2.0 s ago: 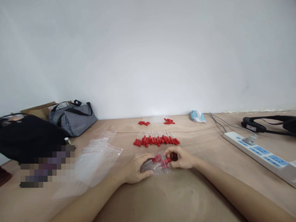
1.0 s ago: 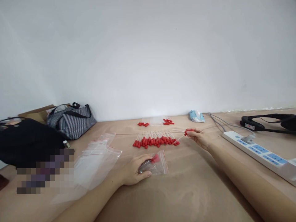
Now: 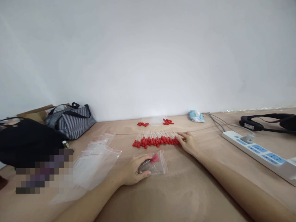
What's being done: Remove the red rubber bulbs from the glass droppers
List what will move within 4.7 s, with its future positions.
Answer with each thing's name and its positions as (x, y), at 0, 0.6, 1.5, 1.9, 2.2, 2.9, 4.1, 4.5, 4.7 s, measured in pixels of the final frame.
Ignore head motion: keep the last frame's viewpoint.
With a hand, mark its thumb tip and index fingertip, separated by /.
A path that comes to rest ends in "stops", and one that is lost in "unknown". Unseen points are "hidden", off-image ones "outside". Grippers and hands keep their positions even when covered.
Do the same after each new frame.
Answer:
clear zip bag: (154, 164) (154, 164) (153, 166) (154, 166) (154, 165) (151, 168) (97, 158) (89, 165) (89, 165)
bunch of red-bulb droppers: (154, 160) (154, 160) (157, 165) (160, 164) (168, 159) (181, 134) (173, 140) (179, 140) (179, 140)
left hand: (150, 173)/(154, 158) (150, 174)/(153, 158) (150, 178)/(154, 158) (151, 182)/(154, 158) (150, 171)/(156, 158) (144, 158)/(143, 154) (90, 156)/(85, 155) (129, 164)/(131, 159) (143, 172)/(147, 160)
right hand: (177, 136)/(176, 134) (181, 134)/(180, 137) (161, 170)/(162, 161) (162, 170)/(164, 163) (171, 164)/(170, 158) (180, 134)/(179, 132) (174, 149)/(170, 145) (168, 162)/(162, 157) (165, 174)/(158, 158)

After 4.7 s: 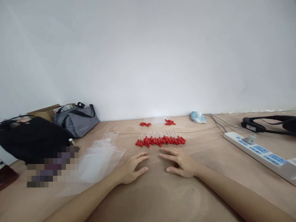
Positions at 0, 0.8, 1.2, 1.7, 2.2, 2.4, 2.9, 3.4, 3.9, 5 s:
glass dropper: hidden hidden (168, 137) (155, 146) (154, 158) (156, 159) (156, 159) (163, 154) (166, 152) (166, 153)
red rubber bulb: hidden hidden (170, 139) (152, 152) (149, 158) (150, 159) (152, 160) (146, 156) (140, 151) (147, 150)
left hand: (146, 169)/(150, 159) (146, 168)/(150, 158) (147, 169)/(150, 159) (155, 152)/(157, 155) (152, 159)/(156, 157) (153, 160)/(155, 161) (150, 159)/(151, 165) (144, 157)/(146, 160) (144, 154)/(140, 154) (144, 139)/(142, 143)
right hand: (168, 172)/(160, 157) (168, 139)/(170, 137) (165, 136)/(165, 137) (153, 162)/(154, 158) (158, 160)/(155, 158) (158, 160)/(157, 161) (159, 161)/(160, 164) (167, 156)/(165, 157) (170, 152)/(168, 154) (170, 148)/(171, 154)

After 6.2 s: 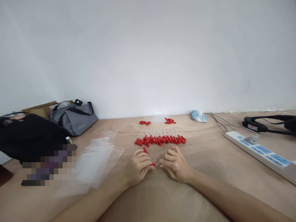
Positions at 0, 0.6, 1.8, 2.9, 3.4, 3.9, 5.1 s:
glass dropper: (158, 164) (169, 149) (169, 152) stops
red rubber bulb: (153, 165) (133, 148) (142, 150) stops
glass dropper: hidden (140, 135) (143, 132) (158, 163) (158, 165) (168, 147) (168, 152)
red rubber bulb: hidden hidden (142, 135) (153, 164) (153, 166) (137, 152) (138, 151)
left hand: (155, 166)/(154, 168) (133, 150)/(137, 146) (145, 135)/(143, 138) (152, 165)/(156, 162) (152, 168)/(154, 168) (135, 153)/(139, 151) (137, 139)/(136, 141)
right hand: (160, 165)/(159, 165) (174, 152)/(167, 147) (170, 147)/(169, 151) (161, 164)/(158, 163) (163, 166)/(162, 167) (175, 153)/(170, 149) (170, 150)/(170, 153)

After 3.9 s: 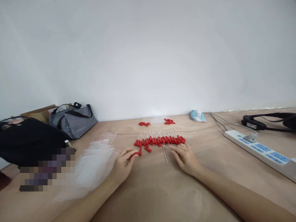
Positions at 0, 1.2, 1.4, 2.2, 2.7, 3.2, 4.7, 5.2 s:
glass dropper: hidden (138, 137) (139, 137) (157, 162) (158, 165) (157, 167) (169, 153) (169, 154)
red rubber bulb: hidden (137, 144) (138, 144) (151, 163) (151, 167) (152, 168) (135, 155) (136, 155)
left hand: (135, 155)/(138, 153) (137, 141)/(136, 143) (136, 141)/(136, 144) (150, 163)/(153, 165) (152, 167)/(155, 170) (151, 168)/(152, 174) (136, 148)/(134, 144) (138, 143)/(136, 146)
right hand: (174, 154)/(169, 150) (170, 151)/(170, 155) (170, 150)/(170, 154) (159, 163)/(155, 160) (161, 166)/(159, 166) (162, 167)/(161, 169) (172, 152)/(168, 148) (173, 150)/(169, 148)

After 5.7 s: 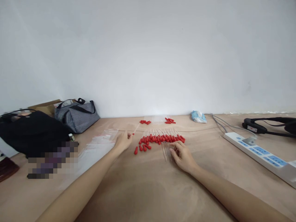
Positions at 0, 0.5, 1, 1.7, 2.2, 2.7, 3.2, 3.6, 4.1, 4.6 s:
glass dropper: (137, 131) (157, 159) (157, 161) (158, 165) (159, 166) (167, 151) (169, 152) (170, 152) hidden hidden
red rubber bulb: (133, 134) (151, 159) (151, 161) (152, 166) (154, 168) (134, 147) (135, 150) stops
red rubber bulb: hidden hidden hidden hidden hidden hidden hidden hidden (160, 140) (153, 137)
left hand: (133, 136)/(133, 139) (149, 160)/(150, 163) (152, 164)/(155, 159) (151, 165)/(153, 168) (153, 167)/(152, 169) (132, 150)/(136, 146) (136, 148)/(136, 147) (133, 147)/(134, 145) (163, 144)/(164, 139) (155, 137)/(157, 135)
right hand: (172, 149)/(169, 146) (162, 165)/(157, 155) (159, 164)/(154, 160) (162, 167)/(156, 165) (163, 168)/(157, 167) (174, 155)/(166, 148) (172, 150)/(170, 152) (173, 148)/(171, 153) (175, 148)/(173, 152) (175, 149)/(172, 150)

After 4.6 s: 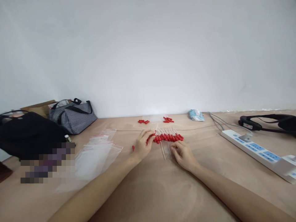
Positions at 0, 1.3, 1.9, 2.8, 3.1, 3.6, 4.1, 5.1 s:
glass dropper: (156, 129) (156, 161) (169, 148) (169, 151) (170, 151) hidden hidden hidden
red rubber bulb: (152, 136) (150, 161) (141, 153) (132, 146) stops
glass dropper with red bulb: hidden hidden hidden hidden (140, 138) (140, 138) (138, 131) (153, 158)
left hand: (153, 137)/(156, 134) (151, 162)/(154, 165) (141, 154)/(144, 154) (132, 144)/(132, 146) (131, 144)/(131, 146) (140, 141)/(137, 141) (132, 137)/(132, 139) (152, 159)/(153, 160)
right hand: (173, 148)/(171, 149) (159, 161)/(157, 161) (175, 150)/(169, 147) (172, 149)/(170, 151) (173, 147)/(171, 150) (172, 146)/(172, 150) (172, 146)/(171, 149) (159, 159)/(157, 158)

